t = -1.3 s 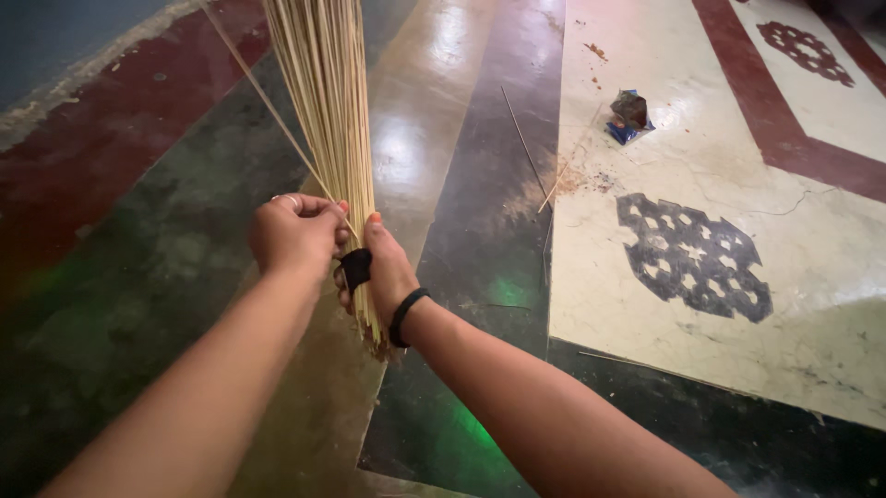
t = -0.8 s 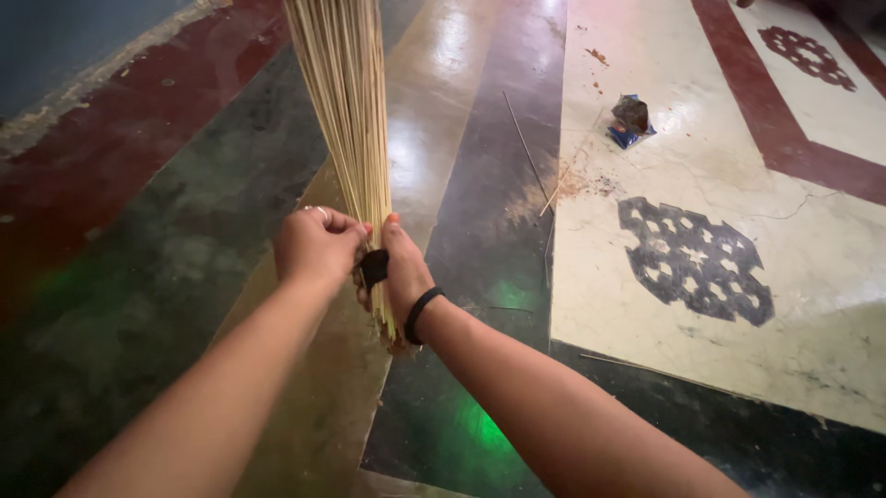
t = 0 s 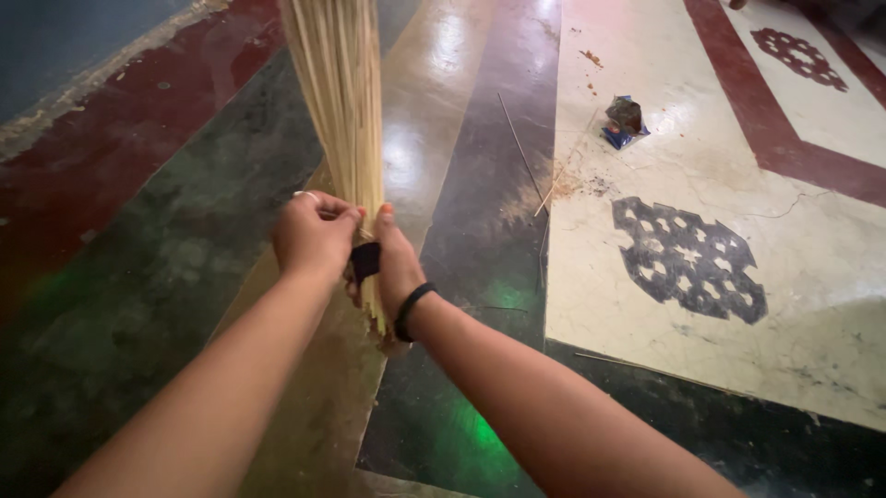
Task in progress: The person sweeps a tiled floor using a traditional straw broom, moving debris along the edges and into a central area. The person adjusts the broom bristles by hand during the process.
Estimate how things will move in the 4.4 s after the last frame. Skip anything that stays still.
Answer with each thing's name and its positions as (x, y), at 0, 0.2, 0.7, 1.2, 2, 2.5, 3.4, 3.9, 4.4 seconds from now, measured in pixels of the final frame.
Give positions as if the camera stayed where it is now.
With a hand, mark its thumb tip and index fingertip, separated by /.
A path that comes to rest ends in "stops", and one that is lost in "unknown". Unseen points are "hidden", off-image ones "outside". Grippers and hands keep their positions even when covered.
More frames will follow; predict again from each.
straw broom with black band: (349, 131) (338, 137) (260, 135) (264, 133) (302, 119) (324, 103) (307, 111) (330, 137) (297, 198)
left hand: (357, 212)/(347, 217) (351, 209)/(339, 213) (318, 185)/(316, 197) (316, 182)/(312, 193) (339, 179)/(304, 158) (341, 202)/(324, 178) (316, 215)/(324, 215) (336, 221)/(307, 215) (330, 225)/(319, 240)
right hand: (388, 207)/(349, 239) (374, 210)/(345, 224) (306, 239)/(290, 254) (335, 202)/(291, 274) (324, 171)/(322, 165) (328, 207)/(332, 173) (317, 223)/(323, 193) (341, 211)/(327, 230) (335, 221)/(332, 227)

